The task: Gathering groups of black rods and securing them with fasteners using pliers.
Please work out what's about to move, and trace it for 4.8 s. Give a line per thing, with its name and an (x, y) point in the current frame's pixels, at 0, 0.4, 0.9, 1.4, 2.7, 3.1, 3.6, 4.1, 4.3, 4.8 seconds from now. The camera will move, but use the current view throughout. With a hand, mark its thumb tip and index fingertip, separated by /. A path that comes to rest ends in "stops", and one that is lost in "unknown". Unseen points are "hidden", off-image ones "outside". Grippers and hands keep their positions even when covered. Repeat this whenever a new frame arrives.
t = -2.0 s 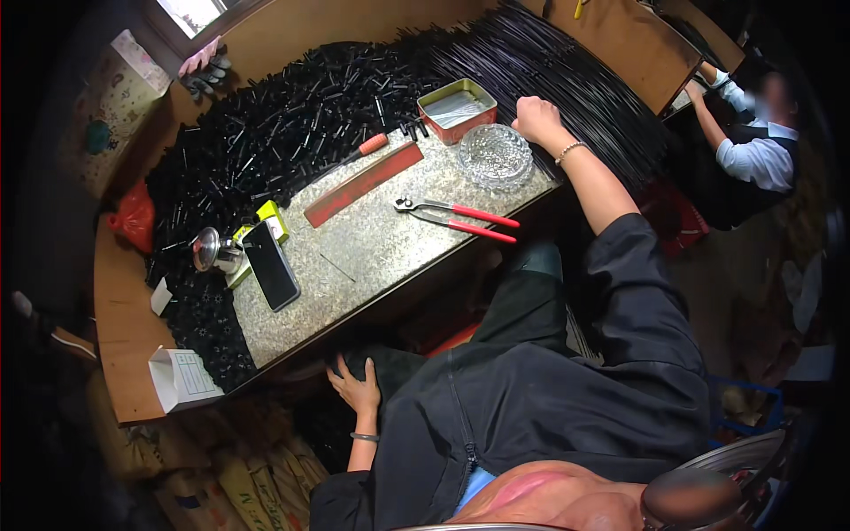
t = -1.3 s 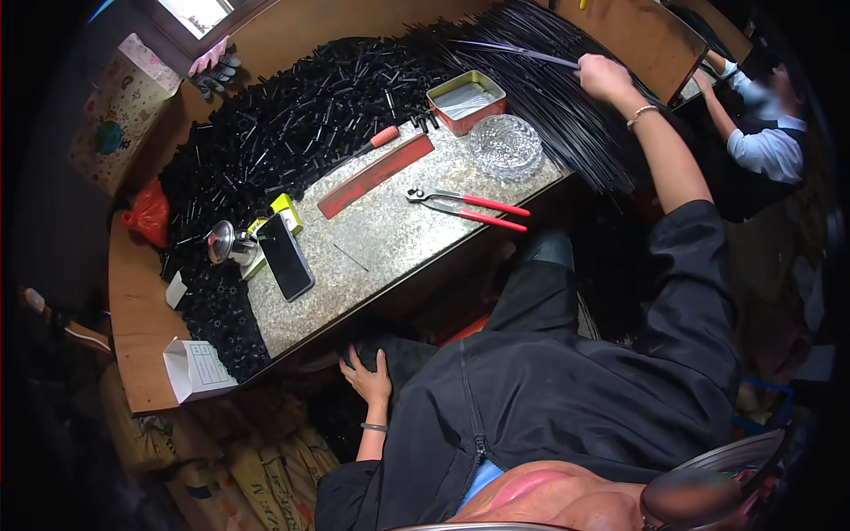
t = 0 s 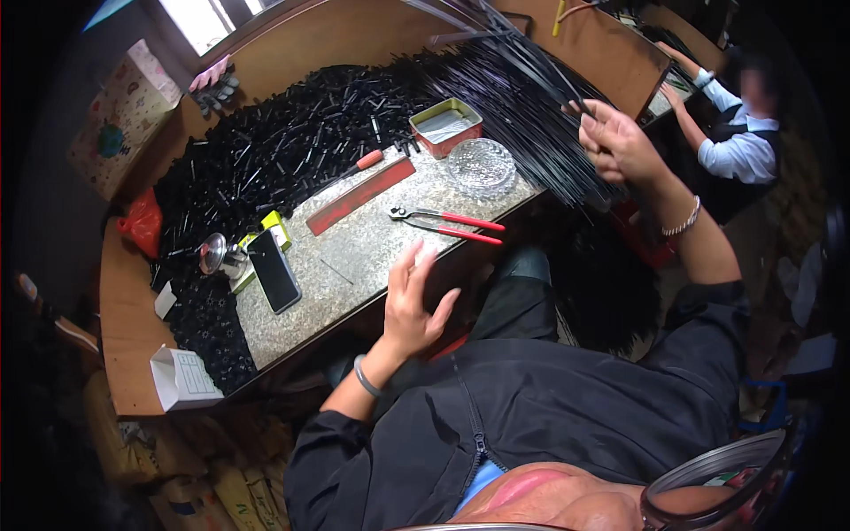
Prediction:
bundle of black umbrella rib rods: (525, 56) (350, 154) (306, 191) (287, 202) (344, 212) (444, 188) (366, 246) (397, 272) stops
left hand: (451, 289)/(427, 248) (390, 151)/(308, 115) (309, 185)/(301, 148) (266, 194)/(258, 161) (368, 210)/(367, 180) (379, 228)/(388, 214) (395, 271)/(392, 211) (413, 292)/(438, 261) stops
right hand: (583, 120)/(567, 112) (504, 253)/(475, 211) (485, 273)/(461, 265) (587, 230)/(573, 232) (477, 278)/(450, 289) (513, 290)/(493, 294) (439, 288)/(432, 281) (458, 220)/(457, 216) (454, 132)/(455, 126) (447, 132)/(453, 127)

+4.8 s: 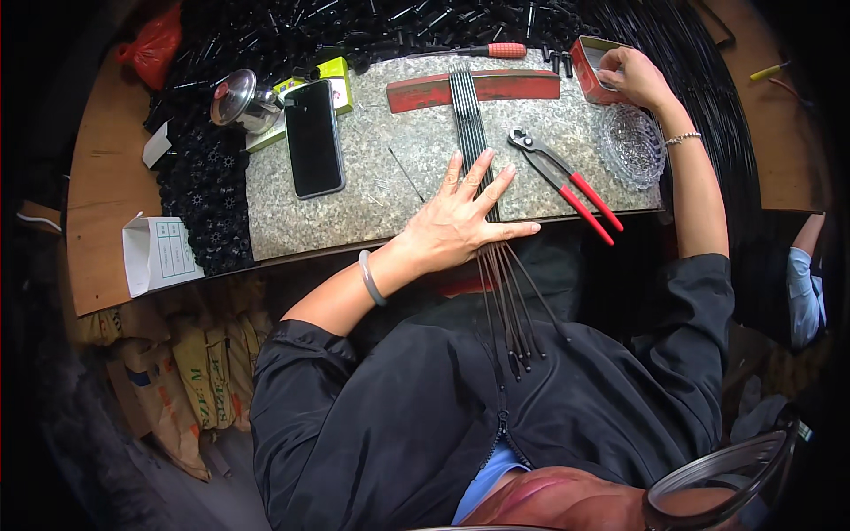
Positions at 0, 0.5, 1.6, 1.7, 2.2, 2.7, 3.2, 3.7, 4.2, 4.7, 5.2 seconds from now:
thin metal wire: hidden (529, 47) (482, 72) (479, 72) (476, 73) (471, 73) (469, 71) (474, 70) (478, 70) (483, 69) (475, 70)
right hand: (602, 72)/(610, 71) (549, 51)/(548, 45) (497, 68)/(497, 64) (494, 68)/(494, 63) (487, 67)/(488, 64) (481, 69)/(483, 63) (481, 68)/(480, 63) (515, 33)/(521, 29) (599, 63)/(600, 59) (489, 60)/(493, 61) (479, 62)/(483, 64)

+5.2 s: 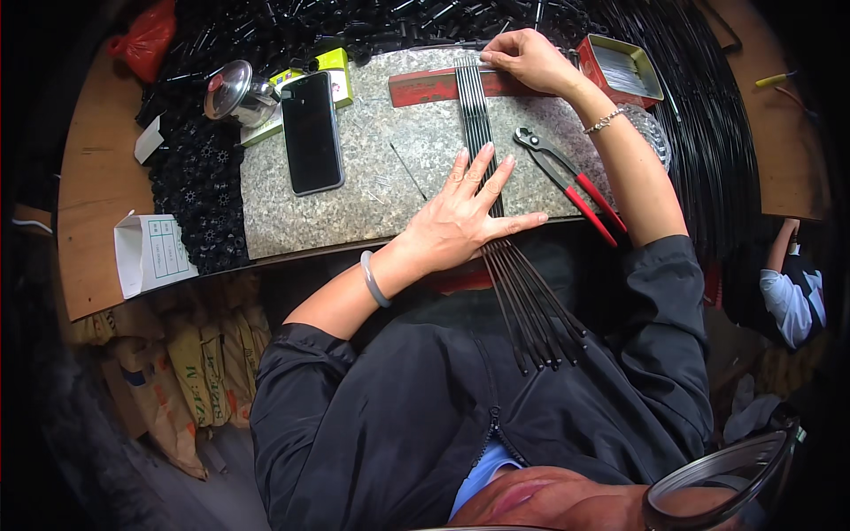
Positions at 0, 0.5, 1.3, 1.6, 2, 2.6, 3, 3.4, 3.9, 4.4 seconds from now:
bundle of black umbrella rib rods: (489, 210) (489, 211) (489, 211) (488, 208) (488, 209) (488, 209) (489, 209) (487, 197) (507, 224) (519, 240)
thin metal wire: (478, 65) (476, 66) (473, 65) (470, 65) (470, 63) (468, 66) (469, 67) (470, 68) (500, 108) (522, 130)
thin metal wire: hidden hidden hidden hidden hidden hidden hidden hidden (601, 276) (608, 313)
right hand: (482, 57)/(487, 59) (483, 56)/(487, 57) (482, 56)/(484, 57) (475, 56)/(476, 55) (477, 56)/(478, 56) (473, 56)/(477, 56) (473, 54)/(477, 55) (510, 15)/(509, 15) (620, 292)/(626, 292) (631, 315)/(645, 319)

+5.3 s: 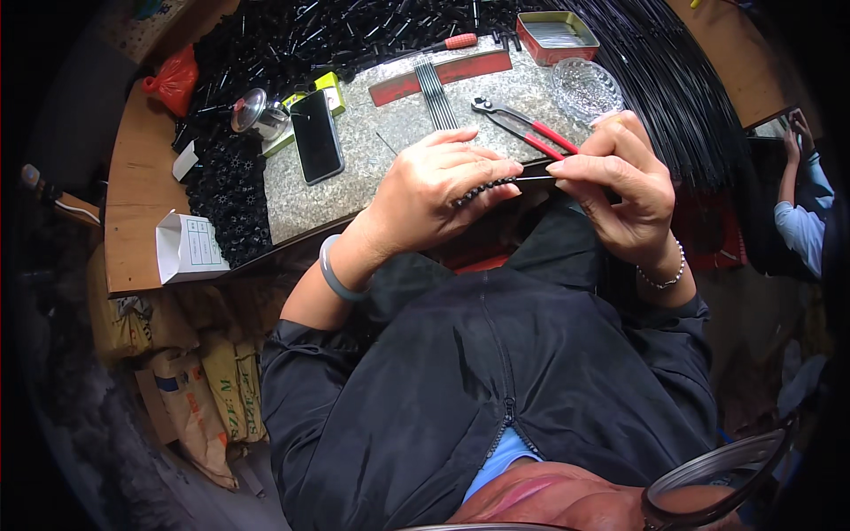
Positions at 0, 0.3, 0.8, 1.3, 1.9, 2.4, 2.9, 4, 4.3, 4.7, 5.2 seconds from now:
bundle of black umbrella rib rods: (452, 139) (449, 145) (449, 143) (556, 187) (468, 200) (485, 200) (508, 282) (510, 275) (508, 283) (496, 308) (496, 323)
thin metal wire: (424, 65) (422, 67) (419, 67) hidden hidden hidden hidden (516, 172) (515, 177) (488, 188) (494, 203)
thin metal wire: (531, 178) (507, 192) (518, 181) (687, 206) hidden hidden hidden (519, 180) (518, 186) (499, 198) (490, 212)
black plastic umbrella runner: hidden hidden hidden hidden hidden hidden hidden hidden (400, 31) (392, 184) (411, 192)
left hand: (509, 192)/(514, 171) (518, 208)/(519, 177) (504, 233)/(525, 159) (486, 177)/(480, 119) (428, 186)/(445, 165) (517, 188)/(450, 63) (520, 202)/(570, 185) (435, 32)/(421, 31) (421, 22)/(419, 33) (414, 185)/(428, 196) (433, 194)/(454, 191)
right hand: (564, 182)/(559, 167) (550, 193)/(542, 174) (554, 216)/(591, 104) (590, 172)/(577, 196) (481, 216)/(487, 173) (465, 236)/(458, 240) (481, 217)/(480, 215) (509, 186)/(485, 209) (508, 191)/(480, 206) (491, 225)/(483, 225) (484, 242)/(474, 240)

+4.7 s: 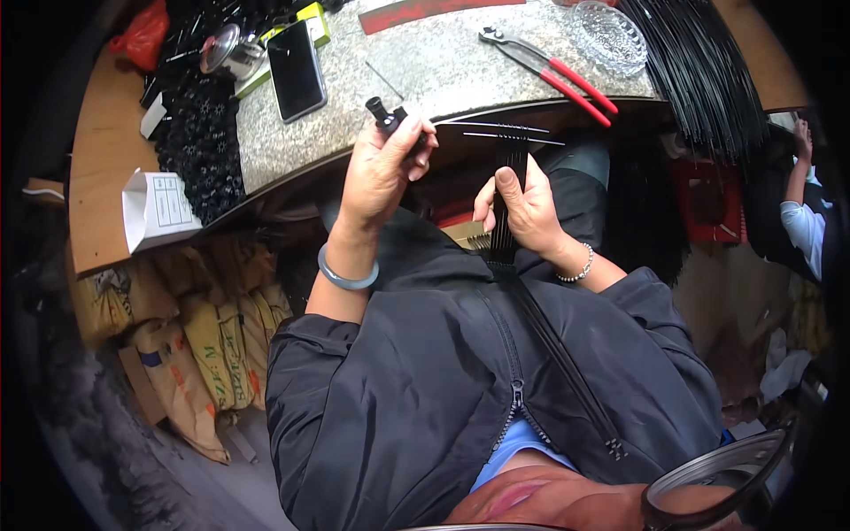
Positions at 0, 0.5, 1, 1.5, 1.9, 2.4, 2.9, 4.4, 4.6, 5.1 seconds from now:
bundle of black umbrella rib rods: (505, 265) (504, 283) (504, 281) stops
thin metal wire: (499, 126) (507, 143) (499, 140) (499, 138) (499, 136) (500, 135) (495, 135) (483, 129) (485, 128) hidden
thin metal wire: (513, 138) (502, 154) (494, 152) (495, 148) (497, 146) (493, 147) (493, 146) (492, 136) (497, 134) (478, 139)
black plastic umbrella runner: (385, 117) (408, 126) (409, 123) (413, 127) (404, 144) (410, 157) (412, 155) (421, 178) (419, 183) (443, 87)
small black plastic umbrella notch cap: hidden (437, 126) (455, 125) (458, 124) (468, 133) (467, 130) (465, 135) (471, 122) (477, 120) (466, 125)
left hand: (411, 117)/(428, 131) (436, 128)/(460, 126) (446, 122)/(462, 96) (453, 125)/(470, 125) (448, 140)/(466, 128) (472, 157)/(470, 127) (463, 156)/(467, 128) (458, 148)/(453, 142) (458, 149)/(448, 138) (445, 80)/(485, 85)
right hand: (503, 168)/(491, 169) (494, 187)/(480, 186) (490, 185)/(473, 186) (492, 180)/(476, 183) (488, 178)/(471, 181) (496, 174)/(469, 181) (492, 175)/(466, 189) (500, 153)/(478, 205) (503, 153)/(481, 204) (494, 158)/(475, 211)

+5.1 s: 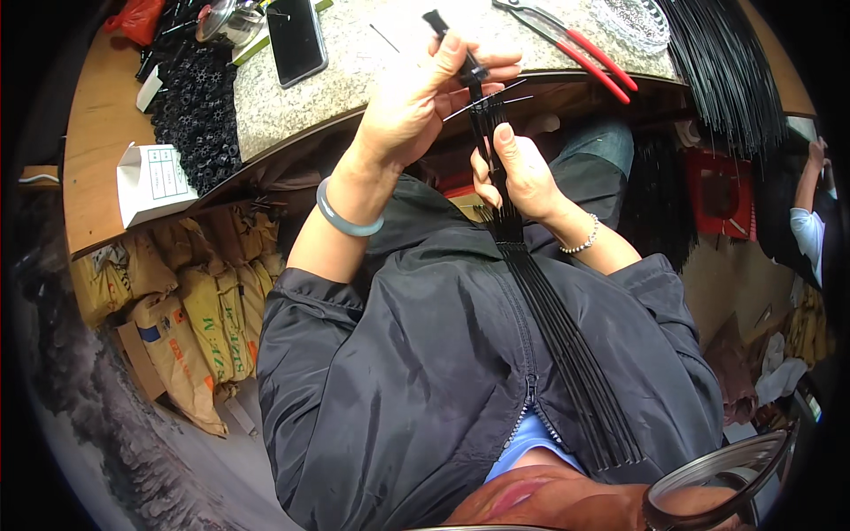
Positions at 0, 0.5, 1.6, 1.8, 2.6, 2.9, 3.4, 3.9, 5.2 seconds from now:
bundle of black umbrella rib rods: (513, 250) (514, 248) (515, 243) (515, 244) (534, 268) (500, 153) (479, 109) (462, 124) (464, 122)
thin metal wire: (487, 104) (491, 102) (505, 103) (504, 106) (505, 93) (506, 87) (482, 33) (462, 55) (459, 59)
black plastic umbrella runner: (452, 45) (474, 58) (482, 67) (488, 64) (555, 165) (507, 51) outside (462, 17) (452, 19)
left hand: (453, 37)/(497, 46) (477, 56)/(492, 47) (482, 104)/(500, 67) (499, 128)/(496, 71) (514, 208)/(529, 186) (452, 83)/(504, 78) (465, 122)/(459, 32) (471, 64)/(453, 38) (452, 63)/(452, 40)
right hand: (505, 124)/(482, 179) (508, 123)/(484, 176) (517, 122)/(492, 179) (521, 126)/(497, 176) (532, 194)/(495, 199) (512, 112)/(486, 154) (496, 76)/(463, 105) (491, 92)/(477, 86) (469, 79)/(459, 82)

